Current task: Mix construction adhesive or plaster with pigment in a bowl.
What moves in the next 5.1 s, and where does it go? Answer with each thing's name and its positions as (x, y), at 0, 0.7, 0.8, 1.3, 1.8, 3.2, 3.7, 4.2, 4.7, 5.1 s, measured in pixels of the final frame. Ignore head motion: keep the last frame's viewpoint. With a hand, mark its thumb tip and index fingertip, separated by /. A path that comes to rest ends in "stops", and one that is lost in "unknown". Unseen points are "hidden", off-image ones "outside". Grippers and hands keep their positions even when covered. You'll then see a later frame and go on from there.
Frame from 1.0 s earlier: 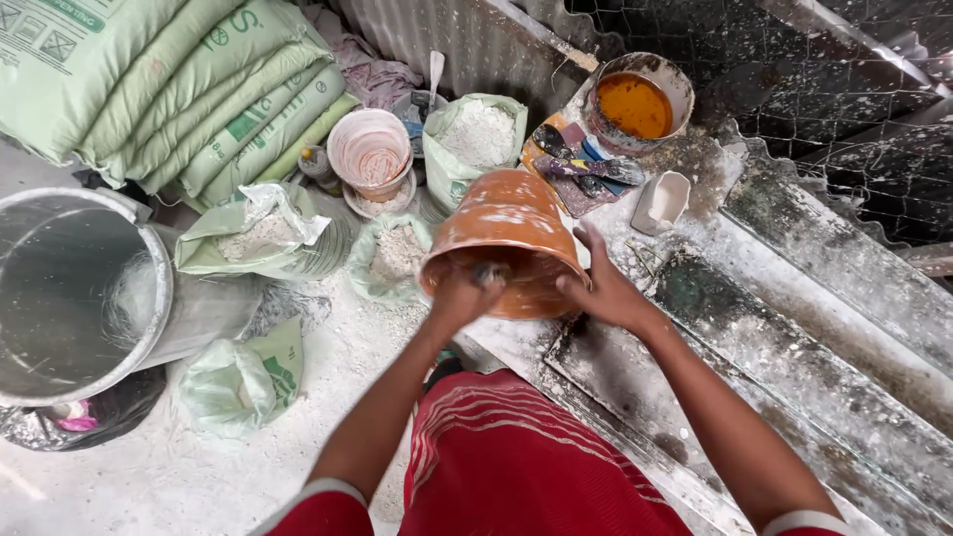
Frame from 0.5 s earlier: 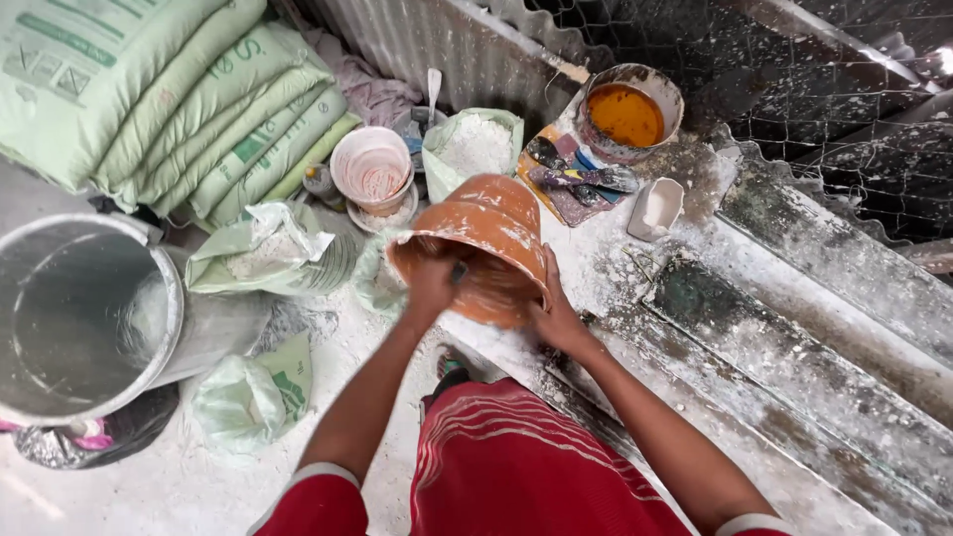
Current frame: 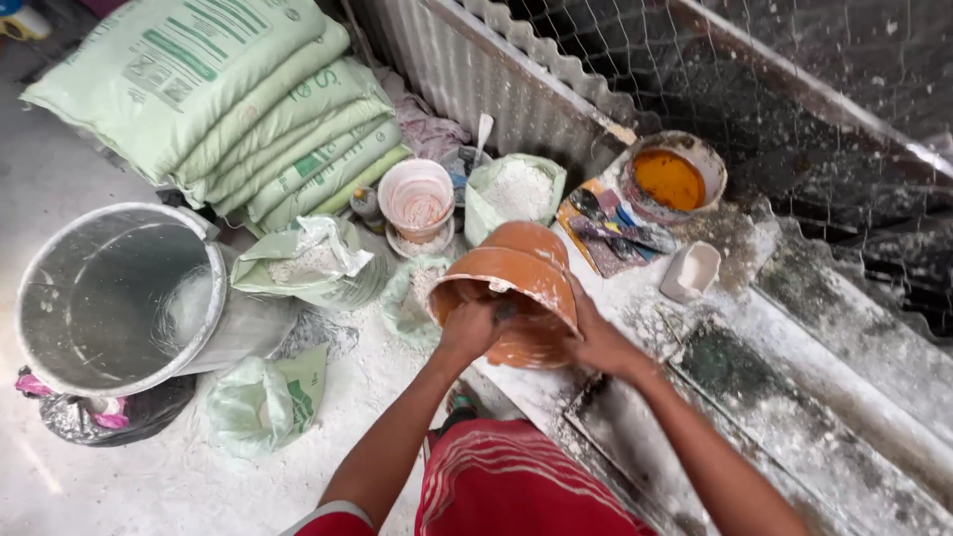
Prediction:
terracotta-colored plastic pot: (509, 292) (493, 291) (494, 295) (515, 298) (510, 309) (512, 306) (508, 306) (509, 300) (491, 314) (500, 319)
wooden-handled paintbrush: (499, 314) (502, 330) (514, 331) (483, 273) (523, 306) (523, 314) (484, 296) (497, 286) (500, 295) (492, 281)
left hand: (505, 316)/(503, 308) (515, 329)/(507, 317) (542, 333)/(540, 326) (489, 281)/(478, 272) (542, 311)/(535, 310) (529, 326)/(523, 316) (469, 299)/(465, 291) (491, 287)/(501, 238) (536, 305)/(538, 308) (500, 282)/(494, 292)
right hand: (566, 341)/(569, 272) (543, 328)/(569, 283) (546, 318)/(568, 273) (541, 254)/(525, 233) (516, 260)/(499, 235) (524, 233)/(520, 225) (515, 238)/(502, 228) (519, 220)/(507, 229) (487, 247)/(478, 240) (491, 254)/(480, 250)

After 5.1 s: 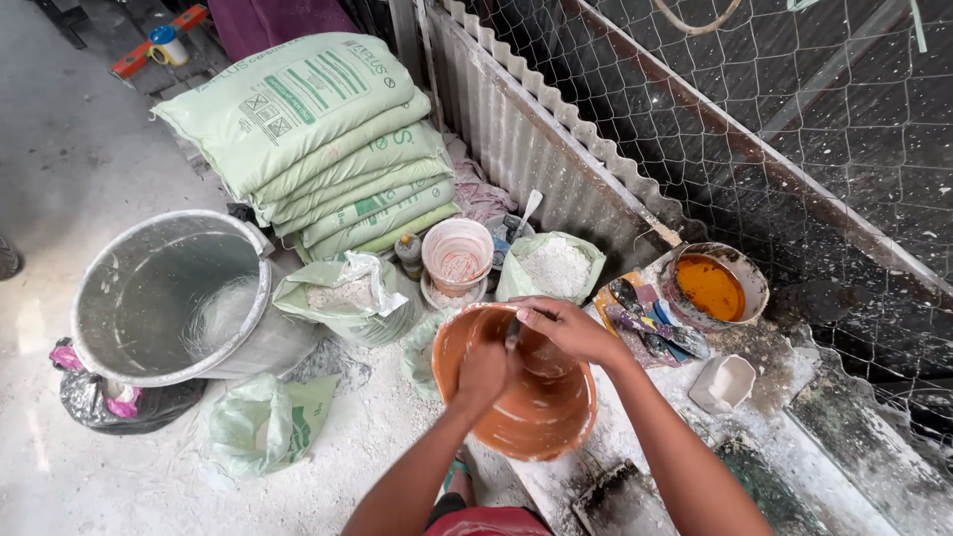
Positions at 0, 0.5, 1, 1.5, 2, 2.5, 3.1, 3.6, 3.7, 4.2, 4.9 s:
terracotta-colored plastic pot: (515, 381) (507, 383) (519, 371) (514, 371) (529, 377) (540, 369) (521, 394) (515, 387) (521, 391) (520, 399) (524, 390)
wooden-handled paintbrush: (511, 339) (525, 370) (491, 349) (519, 335) (536, 388) (538, 322) (524, 374) (552, 408) (541, 405) (549, 384) (530, 371)
left hand: (518, 342)/(510, 350) (516, 362)/(519, 364) (490, 345)/(511, 311) (538, 346)/(539, 323) (523, 403)/(511, 393) (547, 329)/(540, 326) (552, 362)/(547, 358) (540, 384)/(553, 373) (535, 389)/(547, 388) (562, 399)/(549, 397) (523, 368)/(541, 337)
right hand: (521, 315)/(509, 308) (514, 315)/(505, 307) (537, 300)/(527, 299) (542, 297)/(534, 299) (572, 304)/(559, 300) (584, 297)/(569, 299) (547, 326)/(532, 319) (530, 320)/(521, 311) (531, 318)/(522, 317) (532, 323)/(521, 320) (566, 314)/(554, 313)

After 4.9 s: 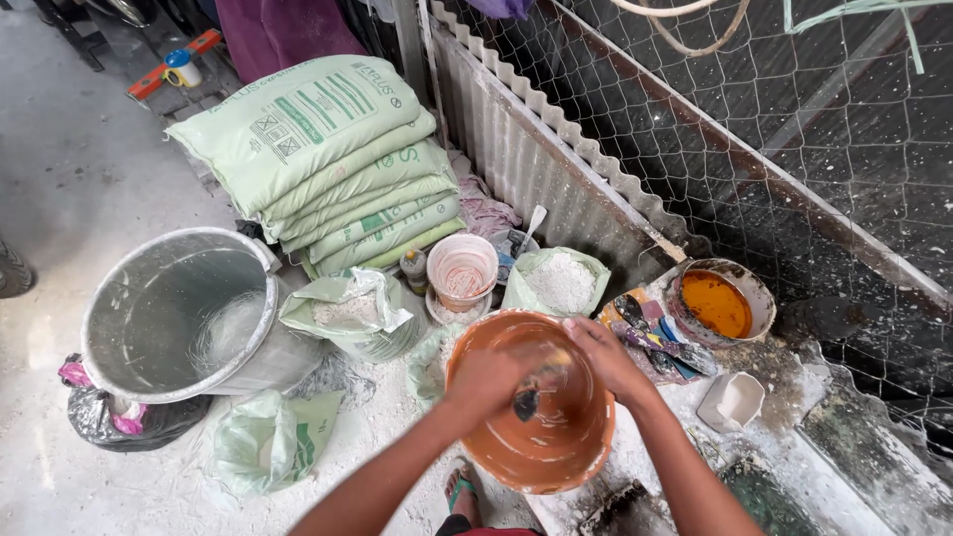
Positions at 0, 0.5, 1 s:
terracotta-colored plastic pot: (530, 402) (536, 418) (578, 455)
wooden-handled paintbrush: (536, 383) (574, 423) (637, 270)
left hand: (529, 379)/(547, 348) (591, 448)/(576, 445) (662, 289)/(659, 275)
right hand: (572, 326)/(560, 325) (617, 371)/(601, 365) (642, 494)/(649, 470)

